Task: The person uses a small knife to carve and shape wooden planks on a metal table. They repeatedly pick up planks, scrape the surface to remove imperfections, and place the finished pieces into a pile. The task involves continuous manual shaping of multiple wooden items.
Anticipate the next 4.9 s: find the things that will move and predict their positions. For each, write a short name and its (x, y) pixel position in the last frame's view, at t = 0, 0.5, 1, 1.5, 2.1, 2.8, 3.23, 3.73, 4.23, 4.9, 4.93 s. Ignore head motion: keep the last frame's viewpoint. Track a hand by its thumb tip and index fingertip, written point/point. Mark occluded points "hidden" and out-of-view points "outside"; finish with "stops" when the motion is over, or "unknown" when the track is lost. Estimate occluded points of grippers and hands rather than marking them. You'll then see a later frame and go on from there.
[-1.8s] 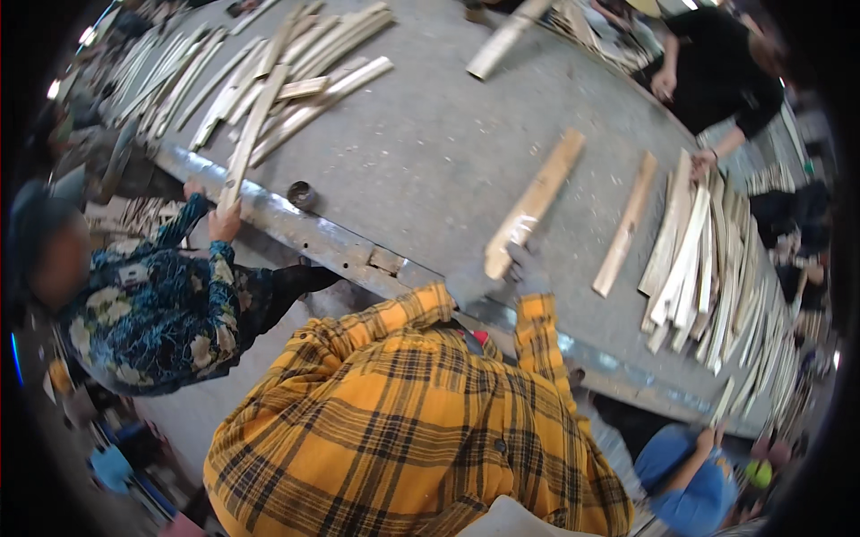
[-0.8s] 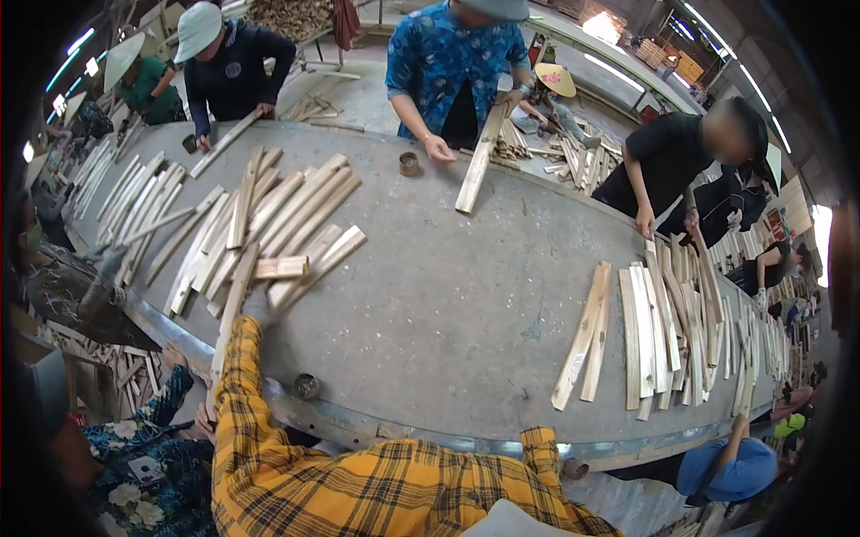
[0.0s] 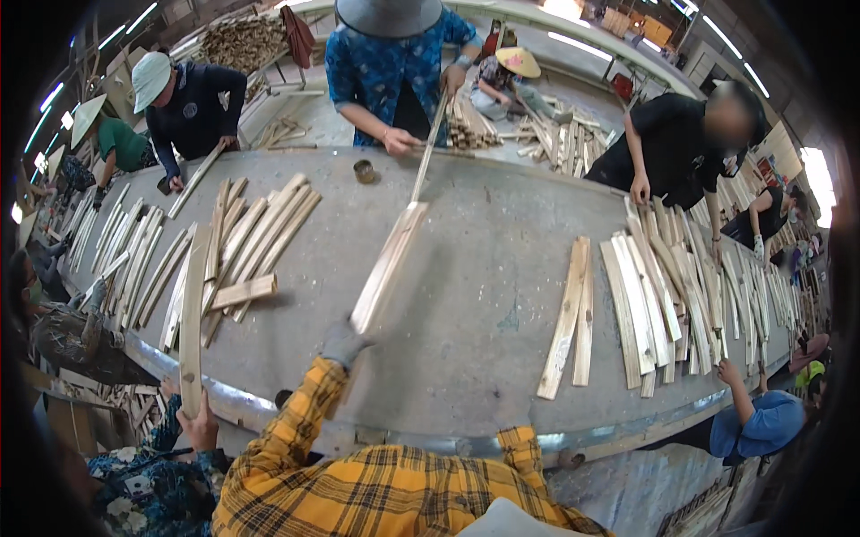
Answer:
small knife: hidden hidden (507, 386) (482, 358) (520, 363) hidden hidden (512, 342) (473, 340) (470, 355) (470, 356)
reddish-brown wooden plank: (387, 282) (445, 345) (468, 345) (446, 385) (459, 381) (466, 381) (538, 347) (534, 338) stops
pale two-tone wooden plank: (383, 266) (449, 312) (461, 325) (461, 325) (461, 325) (461, 325) (457, 327) (441, 359) (428, 382) (437, 350) (453, 345)
left hand: (378, 337)/(358, 314) (439, 357)/(431, 357) (436, 395)/(422, 366) (395, 432)/(387, 392) (432, 387)/(443, 392) (429, 403)/(435, 420) (445, 389)/(421, 363) (413, 405)/(421, 403) (387, 424)/(398, 432) (395, 407)/(390, 401) (393, 403)/(379, 393)
right hand: (491, 394)/(496, 385) (507, 406)/(510, 397) (503, 394)/(504, 383) (488, 366)/(482, 350) (517, 373)/(515, 364) (462, 382)/(462, 384) (533, 358)/(541, 341) (512, 351)/(512, 338) (470, 333)/(468, 326) (445, 368)/(444, 364) (457, 364)/(455, 360)

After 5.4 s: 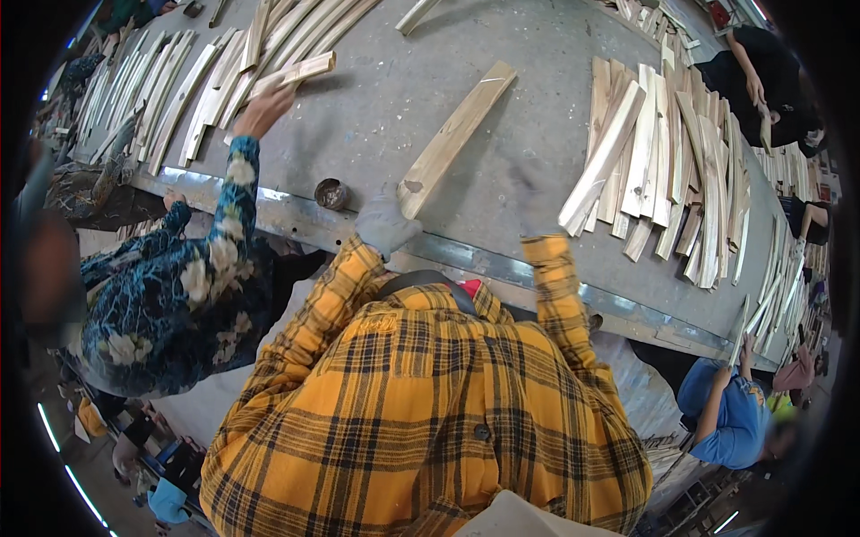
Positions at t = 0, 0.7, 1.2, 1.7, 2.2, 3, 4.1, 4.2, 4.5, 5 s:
small knife: (519, 175) (470, 173) (465, 161) (467, 162) (460, 182) (581, 333) (563, 247) (560, 233) (550, 222) (560, 215)
wooden plank with dark knot: (454, 138) (437, 145) (446, 138) (443, 144) (448, 156) (641, 222) (633, 247) (624, 240) (636, 229) (596, 193)
left hand: (417, 221)/(395, 189) (411, 227)/(394, 190) (406, 230)/(391, 190) (406, 228)/(390, 194) (426, 221)/(421, 189) (508, 228)/(511, 206) (515, 264)/(532, 233) (512, 261)/(529, 230) (515, 256)/(528, 231) (476, 220)/(495, 186)
right hand: (518, 173)/(511, 150) (484, 193)/(470, 165) (471, 177)/(461, 154) (482, 180)/(467, 156) (474, 197)/(461, 175) (588, 340)/(589, 341) (559, 263)/(570, 245) (561, 258)/(571, 239) (555, 252)/(562, 234) (560, 238)/(562, 223)

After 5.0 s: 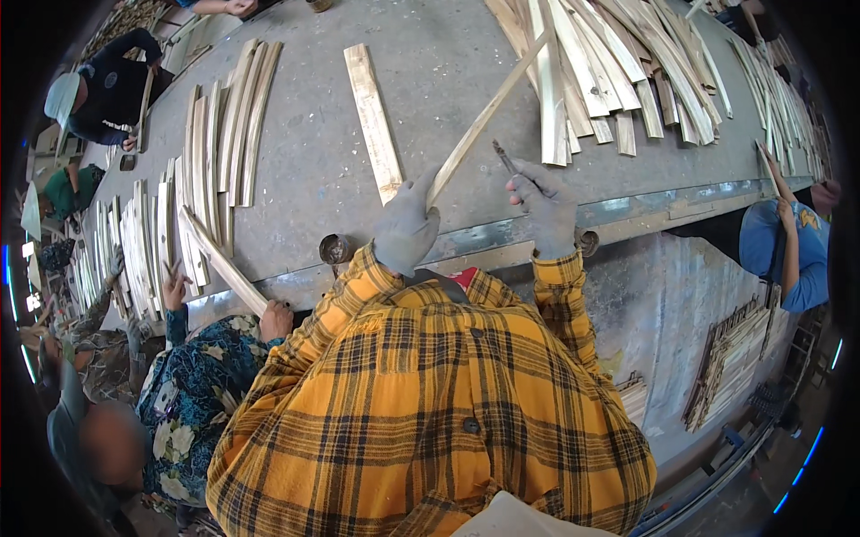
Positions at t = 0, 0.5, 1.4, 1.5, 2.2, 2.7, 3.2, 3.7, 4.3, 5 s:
small knife: (505, 158) (463, 156) (470, 172) (487, 163) (507, 162) (494, 130) (499, 136) (511, 148) (497, 147) (523, 153)
wooden plank with dark knot: (484, 118) (442, 134) (446, 139) (440, 141) (446, 163) (435, 173) (436, 173) (441, 173) (455, 163) (456, 158)
left hand: (433, 207)/(432, 167) (404, 220)/(396, 195) (399, 223)/(393, 199) (397, 224)/(385, 201) (398, 259)/(381, 240) (385, 265)/(375, 249) (381, 265)/(371, 254) (380, 257)/(364, 243) (397, 244)/(387, 231) (400, 232)/(395, 222)
right hand: (518, 179)/(512, 164) (472, 170)/(468, 153) (475, 182)/(467, 166) (489, 172)/(485, 162) (506, 168)/(505, 162) (496, 141)/(495, 126) (501, 145)/(495, 131) (507, 160)/(499, 138) (507, 166)/(497, 145) (519, 164)/(517, 151)

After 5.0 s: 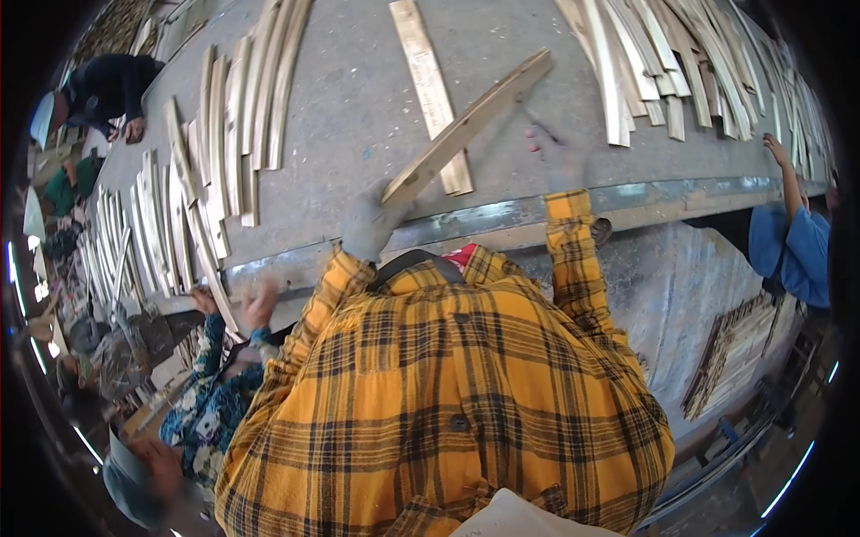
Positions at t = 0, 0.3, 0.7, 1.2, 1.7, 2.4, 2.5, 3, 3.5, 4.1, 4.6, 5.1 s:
small knife: (537, 124) (521, 128) (567, 148) hidden hidden hidden hidden hidden (412, 171) (428, 156) (367, 161) (376, 151)
wooden plank with dark knot: (465, 126) (479, 111) (540, 125) (634, 22) (604, 39) stops
light wooden plank: (430, 91) (430, 91) (430, 91) (428, 85) (495, 44) (415, 41) stops
bunch of wooden planks: (277, 78) (277, 78) (277, 78) (277, 78) (277, 78) (277, 78) (265, 93) (311, 134) (350, 150) (349, 154) (325, 154) (382, 110)
left hand: (405, 203)/(400, 192) (449, 169)/(455, 167) (514, 199)/(507, 208) (474, 170)/(438, 130) (481, 169)/(470, 134) (307, 152)/(278, 141) (305, 154)/(279, 141) (355, 215)/(345, 186) (378, 224)/(382, 198) (377, 226)/(395, 216) (341, 212)/(361, 215) (353, 198)/(374, 204)
right hand: (533, 134)/(531, 121) (521, 141)/(519, 127) (546, 154)/(541, 154) (612, 87)/(619, 86) (521, 81)/(524, 67) (309, 106)/(318, 111) (302, 105)/(308, 115) (350, 148)/(364, 135) (385, 191)/(399, 165) (402, 167)/(413, 163) (348, 171)/(356, 170) (389, 136)/(406, 120)

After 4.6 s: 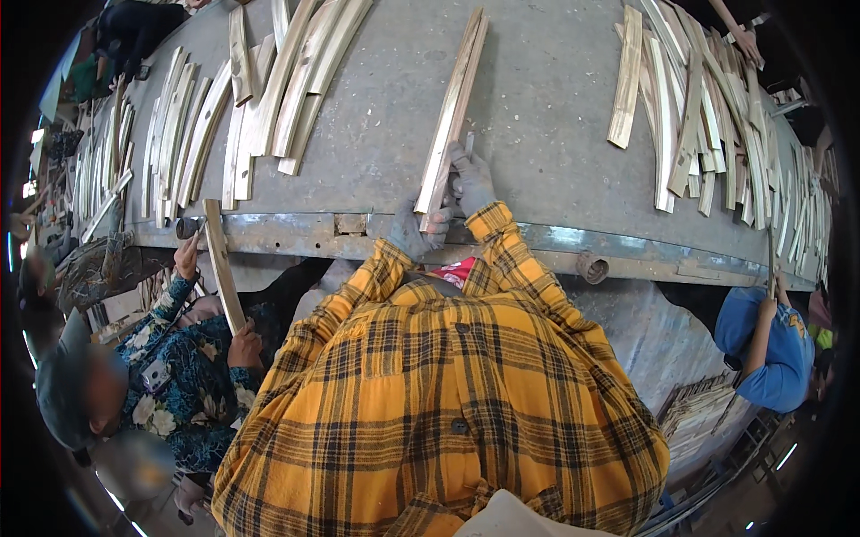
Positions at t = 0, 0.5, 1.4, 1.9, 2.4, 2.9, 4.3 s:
small knife: (469, 145) (484, 139) (512, 127) (455, 137) (432, 107) (435, 119) (416, 109)
bunch of wooden planks: (451, 118) (514, 102) (655, 102) stops
wooden plank with small knots: hidden hidden (416, 103) (406, 120) (389, 146) (385, 147) (391, 142)
left hand: (417, 188)/(444, 199) (442, 178)/(453, 192) (410, 192)/(425, 178) (400, 198)/(418, 188) (373, 226)/(388, 222) (363, 238)/(378, 231) (351, 231)/(370, 227)
right hand: (448, 147)/(448, 150) (500, 130)/(510, 121) (489, 138)/(487, 140) (437, 150)/(435, 144) (442, 125)/(433, 102) (463, 140)/(437, 120) (430, 122)/(423, 107)

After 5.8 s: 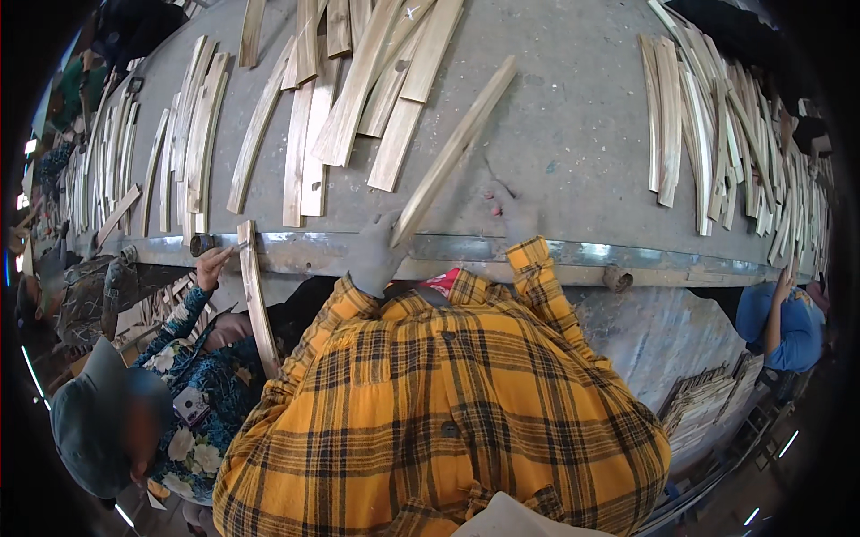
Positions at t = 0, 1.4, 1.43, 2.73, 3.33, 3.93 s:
small knife: (494, 175) (476, 100) (454, 94) (488, 143) (519, 133) (545, 125)
wooden plank with small knots: (453, 148) (620, 88) stops
wide tan wooden plank: (357, 81) (377, 53) (375, 55) (466, 118) (594, 106) (645, 115)
wooden plank with chalk cross: hidden (426, 7) (426, 7) (426, 7) (426, 7) (407, 79)
left hand: (410, 243)/(402, 217) (380, 144)/(347, 113) (379, 146)/(346, 115) (401, 206)/(437, 208) (375, 150)/(367, 134) (396, 168)/(386, 146)
right hand: (490, 185)/(488, 186) (485, 122)/(488, 99) (476, 117)/(472, 92) (457, 160)/(467, 135) (596, 130)/(603, 115) (530, 137)/(538, 126)

